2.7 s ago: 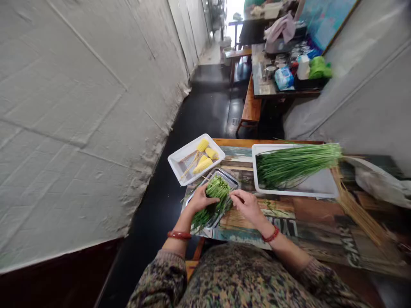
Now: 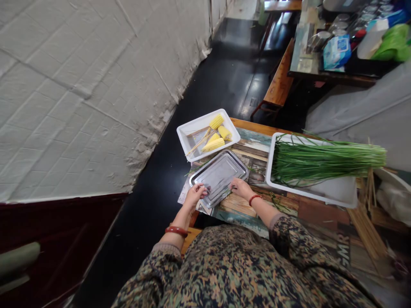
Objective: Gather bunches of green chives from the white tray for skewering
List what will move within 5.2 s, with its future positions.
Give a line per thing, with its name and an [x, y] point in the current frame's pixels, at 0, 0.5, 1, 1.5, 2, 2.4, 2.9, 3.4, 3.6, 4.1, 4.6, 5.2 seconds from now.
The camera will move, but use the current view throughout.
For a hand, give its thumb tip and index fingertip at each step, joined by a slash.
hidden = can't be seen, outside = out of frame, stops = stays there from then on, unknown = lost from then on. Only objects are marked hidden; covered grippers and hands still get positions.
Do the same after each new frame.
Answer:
single green chive stalk: hidden hidden hidden hidden hidden [260, 187] [268, 196] [337, 207] [381, 211] outside outside outside
left hand: [207, 185]/[205, 185] [223, 187]/[225, 184] [228, 193]/[227, 195] [225, 189]/[225, 187] [233, 194]/[229, 182] [239, 193]/[240, 187] [267, 194]/[265, 192] [350, 208]/[337, 202] [399, 213]/[381, 206] outside outside outside
right hand: [235, 189]/[231, 190] [248, 184]/[244, 185] [259, 193]/[254, 190] [269, 195]/[264, 192] [250, 187]/[248, 188] [261, 184]/[258, 182] [279, 202]/[272, 197] [343, 207]/[329, 201] [386, 212]/[376, 211] outside outside outside

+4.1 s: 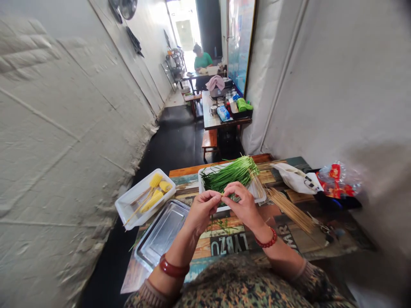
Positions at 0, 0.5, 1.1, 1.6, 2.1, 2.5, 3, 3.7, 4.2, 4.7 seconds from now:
skewered bunch of green chives: [225, 179] [225, 179] [225, 179] [231, 182] [228, 182] [227, 183] [222, 187] [221, 195] stops
single green chive stalk: [220, 200] [222, 200] [223, 197] [208, 200] [205, 197] [206, 192] [204, 187] [212, 179] stops
left hand: [223, 195]/[221, 198] [227, 192]/[226, 194] [228, 193]/[228, 194] [215, 186]/[213, 190] [211, 184]/[209, 188] [209, 182]/[208, 186] [208, 181]/[206, 185] [212, 178]/[210, 179] stops
right hand: [223, 196]/[225, 197] [227, 194]/[225, 188] [230, 190]/[229, 191] [253, 170]/[251, 170] [251, 169]/[250, 170] [245, 176]/[244, 177] [234, 182]/[234, 175] [231, 188]/[224, 184] stops

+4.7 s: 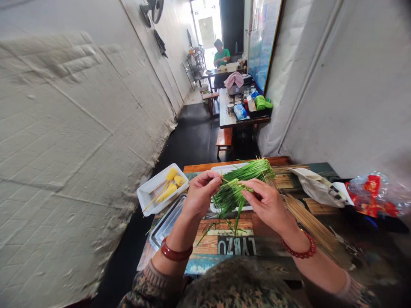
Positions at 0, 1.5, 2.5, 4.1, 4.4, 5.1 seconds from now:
skewered bunch of green chives: [231, 195] [229, 194] [229, 195] [234, 190] [229, 186] [229, 179]
left hand: [222, 178]/[220, 178] [219, 178]/[217, 178] [221, 182]/[219, 182] [240, 183]/[241, 185] [233, 174]/[228, 183] [207, 162]/[205, 161]
right hand: [244, 192]/[235, 186] [242, 191]/[234, 185] [242, 192]/[234, 187] [242, 182]/[240, 175] [251, 185]/[244, 187] [239, 171]/[234, 173]

